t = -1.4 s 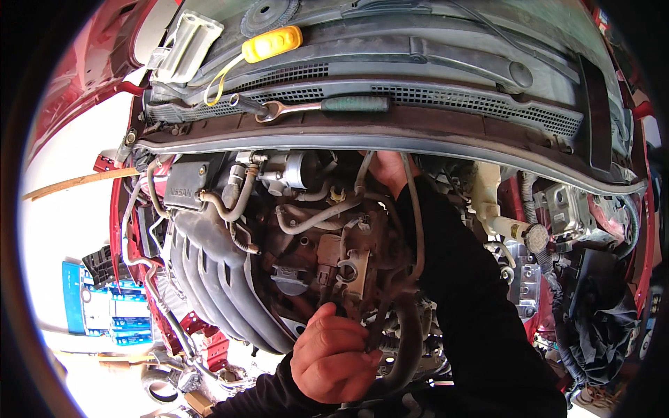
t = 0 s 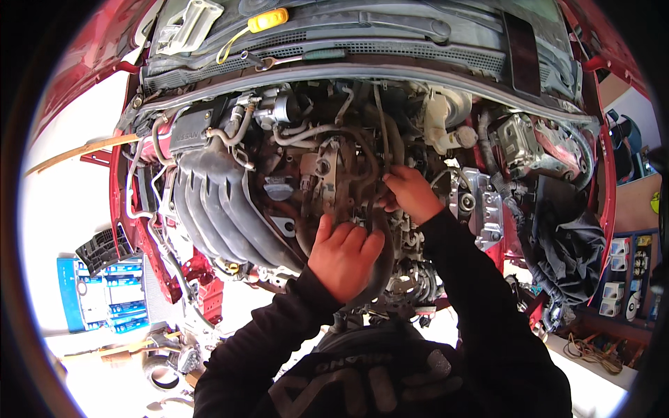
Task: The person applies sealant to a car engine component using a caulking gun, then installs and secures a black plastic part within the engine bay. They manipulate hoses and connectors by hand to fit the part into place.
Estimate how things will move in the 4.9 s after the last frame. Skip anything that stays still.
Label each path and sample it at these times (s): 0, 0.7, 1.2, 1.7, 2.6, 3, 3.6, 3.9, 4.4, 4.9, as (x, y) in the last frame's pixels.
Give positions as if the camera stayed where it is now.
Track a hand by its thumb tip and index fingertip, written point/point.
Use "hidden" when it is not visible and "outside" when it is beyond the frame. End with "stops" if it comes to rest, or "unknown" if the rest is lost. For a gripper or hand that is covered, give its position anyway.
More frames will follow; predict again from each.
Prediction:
black corrugated wiring harness with connector: (368, 212) (356, 228) (342, 236) (335, 238) (343, 237) (340, 237) (333, 237) stops
left hand: (367, 250)/(376, 236) (355, 262)/(356, 245) (380, 273)/(376, 261) (312, 268)/(312, 258) (321, 264)/(324, 246) (321, 264)/(324, 247) (301, 236)/(304, 223) (304, 238)/(306, 226) stops
right hand: (383, 175)/(382, 183) (359, 213)/(367, 207) (363, 220)/(358, 221) (363, 227)/(364, 215) (374, 225)/(371, 216) (365, 226)/(366, 224) (361, 236)/(361, 224) (360, 237)/(363, 226) (371, 246)/(371, 236) (365, 249)/(368, 239)

